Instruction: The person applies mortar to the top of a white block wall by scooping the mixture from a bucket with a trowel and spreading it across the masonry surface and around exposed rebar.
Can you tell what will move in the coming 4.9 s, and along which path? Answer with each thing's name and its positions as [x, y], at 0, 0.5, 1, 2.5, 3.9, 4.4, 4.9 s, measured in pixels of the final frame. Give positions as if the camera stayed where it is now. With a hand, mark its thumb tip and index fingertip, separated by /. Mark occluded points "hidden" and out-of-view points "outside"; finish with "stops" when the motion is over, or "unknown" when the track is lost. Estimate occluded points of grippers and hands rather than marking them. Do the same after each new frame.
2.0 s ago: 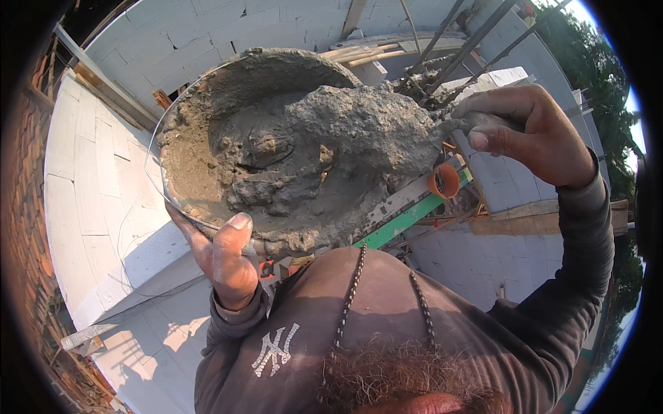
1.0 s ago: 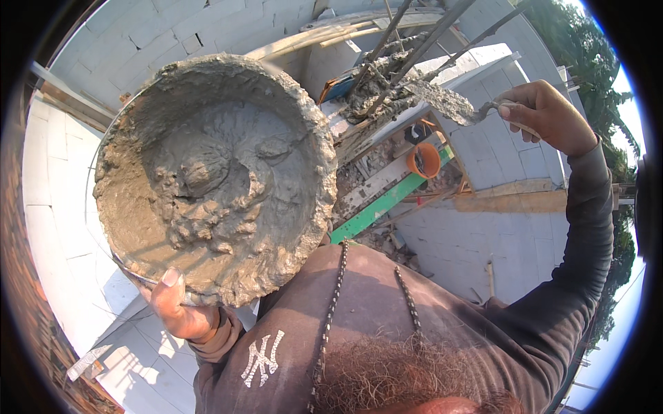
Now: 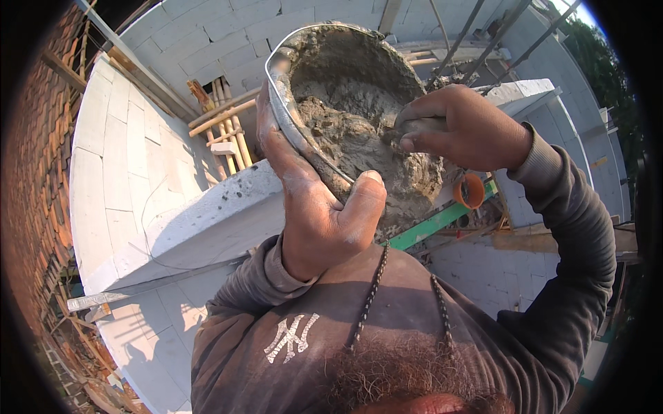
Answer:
mortar-caked bucket with wire handle: [354, 119] [325, 127] [303, 144] [300, 133] [298, 128] [297, 136] [252, 151]
trowel with wooden handle: [399, 132] [436, 111] [550, 172] [480, 122] [435, 161] [468, 126] [477, 112]
left hand: [357, 176]/[295, 83] [295, 185]/[248, 127] [251, 220]/[245, 209] [251, 203]/[241, 196] [269, 193]/[236, 184] [239, 205]/[231, 196] [195, 219]/[183, 199]
right hand: [411, 142]/[409, 124] [482, 123]/[477, 106] [571, 175]/[571, 168] [484, 153]/[486, 140] [437, 160]/[429, 160] [457, 152]/[464, 144] [476, 154]/[483, 129]

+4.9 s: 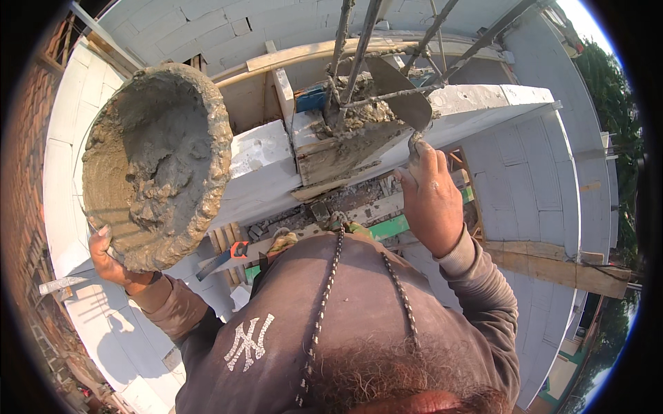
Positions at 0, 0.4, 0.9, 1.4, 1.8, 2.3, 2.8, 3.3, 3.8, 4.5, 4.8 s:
mortar-caked bucket with wire handle: [156, 166] [148, 175] [146, 181] [145, 184] [143, 183] [142, 179] [144, 176] [143, 174] [144, 172] [144, 175] [153, 174]
trowel with wooden handle: [416, 122] [465, 130] [443, 90] [445, 89] [417, 100] [409, 95] [439, 99] [425, 49] [399, 45] [426, 102] [423, 93]
left hand: [105, 235]/[100, 215] [94, 242]/[101, 219] [95, 247]/[103, 223] [93, 250]/[99, 229] [93, 250]/[98, 227] [96, 245]/[98, 226] [94, 241]/[101, 218] [93, 239]/[100, 213] [94, 237]/[100, 213] [92, 239]/[100, 214] [99, 237]/[107, 209]
right hand: [406, 179]/[420, 147] [493, 171]/[488, 145] [484, 120]/[468, 102] [486, 124]/[470, 101] [450, 122]/[436, 107] [442, 116]/[427, 101] [480, 134]/[467, 108] [469, 79]/[457, 56] [446, 54]/[433, 41] [469, 126]/[465, 113] [463, 120]/[448, 107]

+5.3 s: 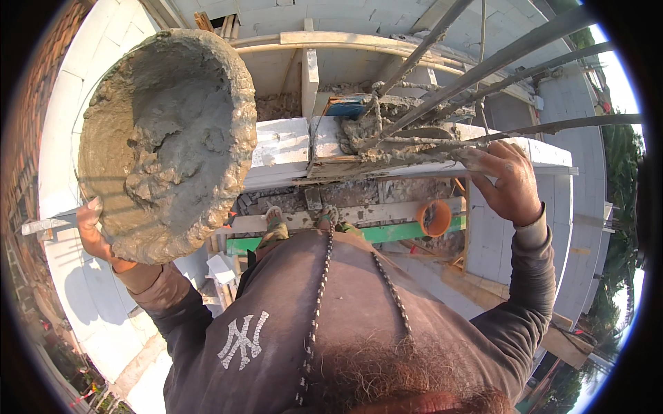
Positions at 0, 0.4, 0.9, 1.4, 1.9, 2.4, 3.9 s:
mortar-caked bucket with wire handle: [167, 145] [173, 147] [175, 138] [187, 143] [184, 141] [185, 138] [201, 121]
trowel with wooden handle: [448, 143] [501, 222] [354, 206] [347, 193] [345, 183] [346, 278] [256, 98]
left hand: [88, 208]/[98, 181] [132, 240]/[106, 204] [130, 213]/[108, 194] [138, 211]/[116, 197] [144, 212]/[114, 194] [139, 196]/[115, 172] [142, 211]/[142, 170]
right hand: [479, 178]/[475, 159] [503, 261]/[506, 245] [405, 207]/[350, 213] [396, 199]/[341, 199] [388, 193]/[340, 181] [345, 375]/[362, 303] unknown

